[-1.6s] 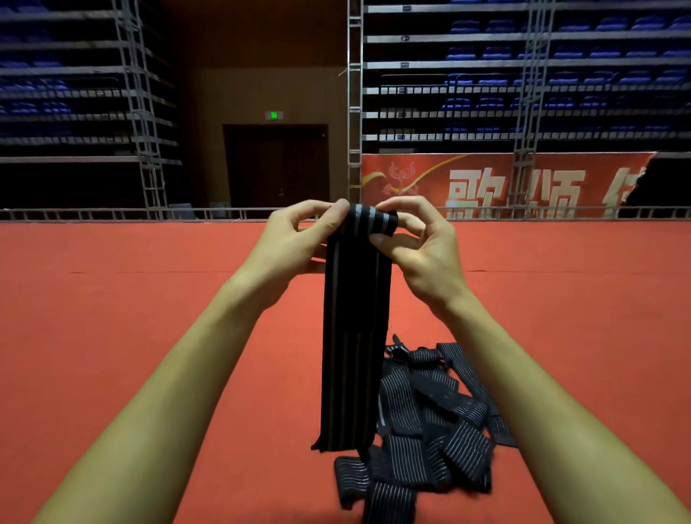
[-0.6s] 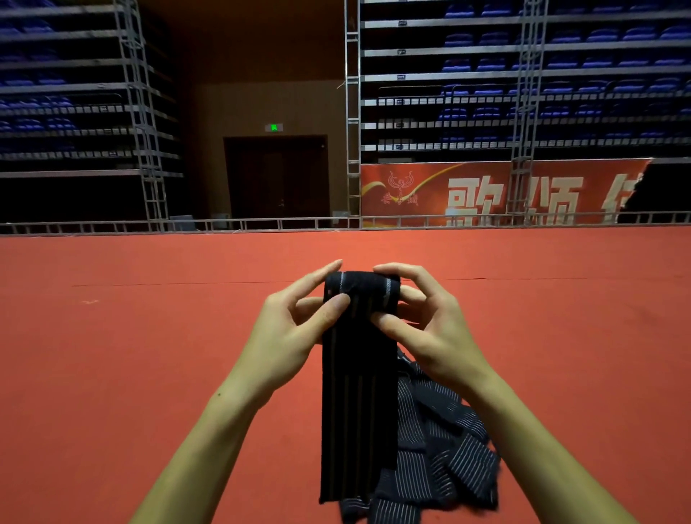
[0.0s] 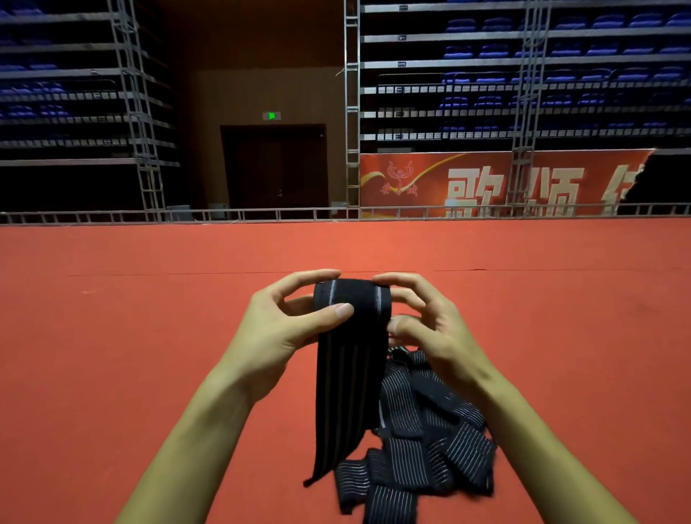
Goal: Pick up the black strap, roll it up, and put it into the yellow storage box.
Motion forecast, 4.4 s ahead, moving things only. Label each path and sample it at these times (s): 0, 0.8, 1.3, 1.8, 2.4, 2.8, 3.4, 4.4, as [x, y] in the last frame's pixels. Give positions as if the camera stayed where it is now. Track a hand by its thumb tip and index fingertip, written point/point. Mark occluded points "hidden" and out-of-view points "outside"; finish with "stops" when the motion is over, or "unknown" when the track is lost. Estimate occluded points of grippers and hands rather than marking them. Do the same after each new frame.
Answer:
black strap with wide gray stripes: [351, 357] [363, 346] [355, 337] [365, 335] [362, 331] [363, 337] [363, 331] [373, 320]
left hand: [345, 315]/[341, 278] [344, 302]/[333, 255] [351, 279]/[354, 273] [349, 313]/[347, 271] [351, 289]/[361, 295] [353, 316]/[355, 297] [352, 298]/[357, 292] [356, 344]/[355, 299]
right hand: [386, 322]/[375, 284] [377, 310]/[382, 264] [380, 321]/[381, 288] [385, 310]/[384, 272] [389, 337]/[378, 290] [384, 311]/[372, 300] [379, 343]/[379, 299] [384, 327]/[386, 306]

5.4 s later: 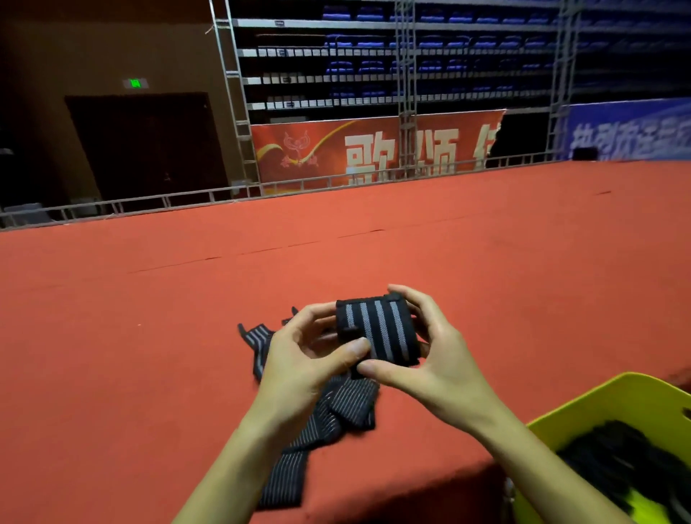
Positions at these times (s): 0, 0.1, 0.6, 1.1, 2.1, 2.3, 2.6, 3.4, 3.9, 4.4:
black strap with wide gray stripes: [377, 330] [420, 340] [636, 401] outside [663, 506] [654, 511] [656, 509] [637, 475] hidden hidden
left hand: [363, 344]/[350, 313] [405, 352]/[390, 326] [628, 427]/[604, 376] outside/[668, 425] [641, 471]/[610, 441] [643, 472]/[611, 443] [640, 471]/[612, 443] [523, 423]/[499, 362] [221, 434]/[206, 394] [291, 406]/[280, 375]
right hand: [361, 366]/[388, 289] [400, 373]/[427, 295] [635, 440]/[619, 363] outside/[689, 447] outside/[654, 461] outside/[651, 463] outside/[645, 456] [573, 438]/[575, 389] [299, 434]/[305, 391] [312, 411]/[319, 375]

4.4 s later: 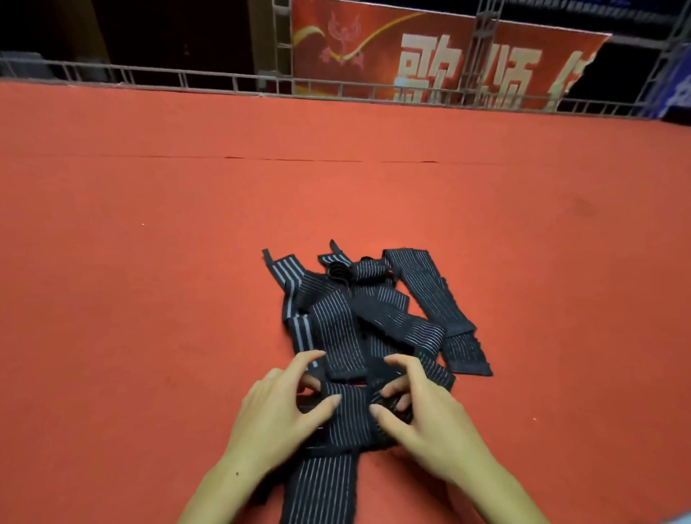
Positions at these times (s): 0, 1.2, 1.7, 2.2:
black strap with thin pinstripes: [348, 418] [239, 484] [266, 495] [293, 486]
left hand: [342, 398]/[327, 348] [216, 466]/[159, 387] outside/[184, 427] [256, 477]/[184, 400]
right hand: [372, 412]/[384, 359] outside/[280, 413] [270, 481]/[312, 393] [304, 510]/[353, 390]

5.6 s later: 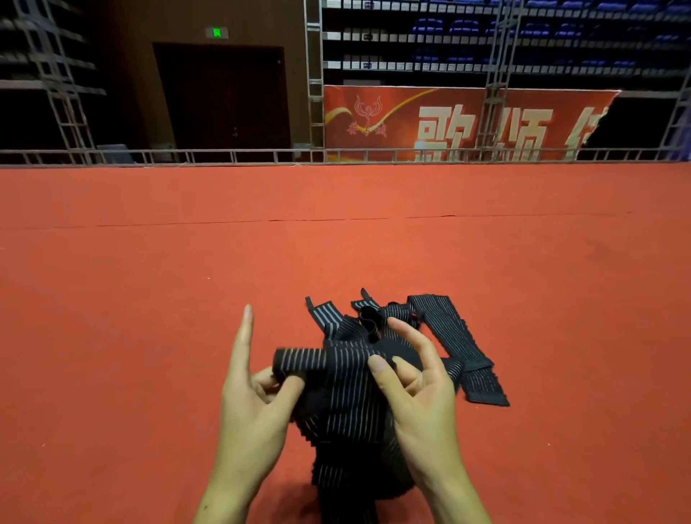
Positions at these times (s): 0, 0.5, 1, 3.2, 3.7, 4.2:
black strap with thin pinstripes: [348, 405] [329, 405] [292, 414] [274, 407] [279, 409] [305, 407]
left hand: [300, 375]/[249, 303] [262, 358]/[227, 309] [243, 332]/[214, 304] [288, 400]/[227, 303] [267, 370]/[233, 302] [270, 378]/[241, 307]
right hand: [366, 366]/[378, 325] [357, 363]/[377, 318] [308, 380]/[318, 329] [297, 377]/[315, 324] [296, 377]/[303, 366] [329, 334]/[340, 331]

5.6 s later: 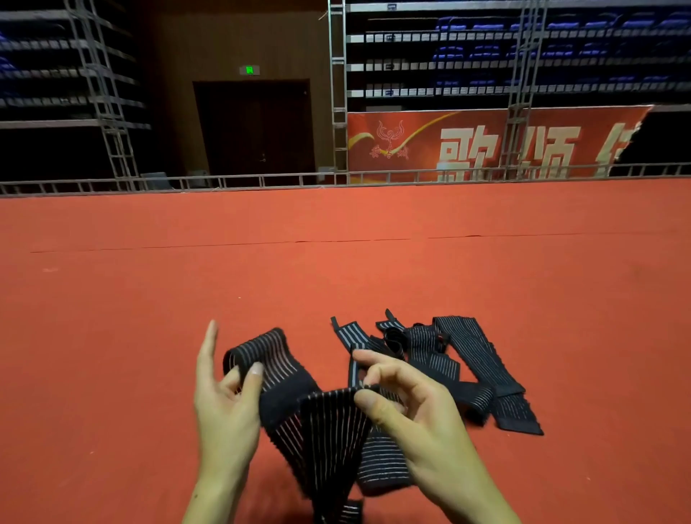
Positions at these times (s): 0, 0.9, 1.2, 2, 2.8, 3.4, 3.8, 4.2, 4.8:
black strap with thin pinstripes: [318, 427] [328, 432] [333, 433] [335, 429] [334, 435] [326, 428] [334, 426] stops
left hand: [257, 364]/[215, 318] [316, 355]/[288, 316] [259, 347]/[216, 318] [325, 358]/[306, 313] [309, 361]/[314, 378] [284, 356]/[292, 369] [307, 356]/[311, 352] [324, 378]/[318, 359] [315, 367]/[322, 363]
right hand: [361, 396]/[368, 397] [327, 393]/[334, 391] [349, 388]/[354, 388] [355, 358]/[358, 355] [351, 377]/[357, 374] [355, 380]/[357, 380] [356, 364]/[355, 362] [361, 364]/[361, 360] [362, 372]/[357, 363]

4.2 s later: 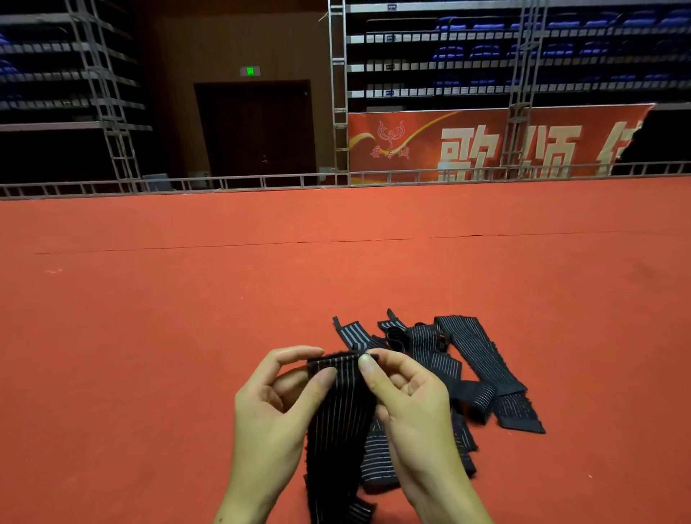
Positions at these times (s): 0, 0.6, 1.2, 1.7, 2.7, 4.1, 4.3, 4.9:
black strap with thin pinstripes: [339, 421] [342, 425] [340, 435] [350, 459] [354, 446] outside outside outside
left hand: [327, 375]/[320, 357] [318, 365]/[325, 360] [320, 389]/[320, 388] [322, 412]/[331, 409] [323, 384]/[332, 374] outside outside outside/[360, 519]
right hand: [363, 362]/[363, 358] [364, 369]/[359, 360] [359, 391]/[360, 368] [378, 421]/[374, 428] [381, 387]/[379, 382] outside outside outside/[431, 479]

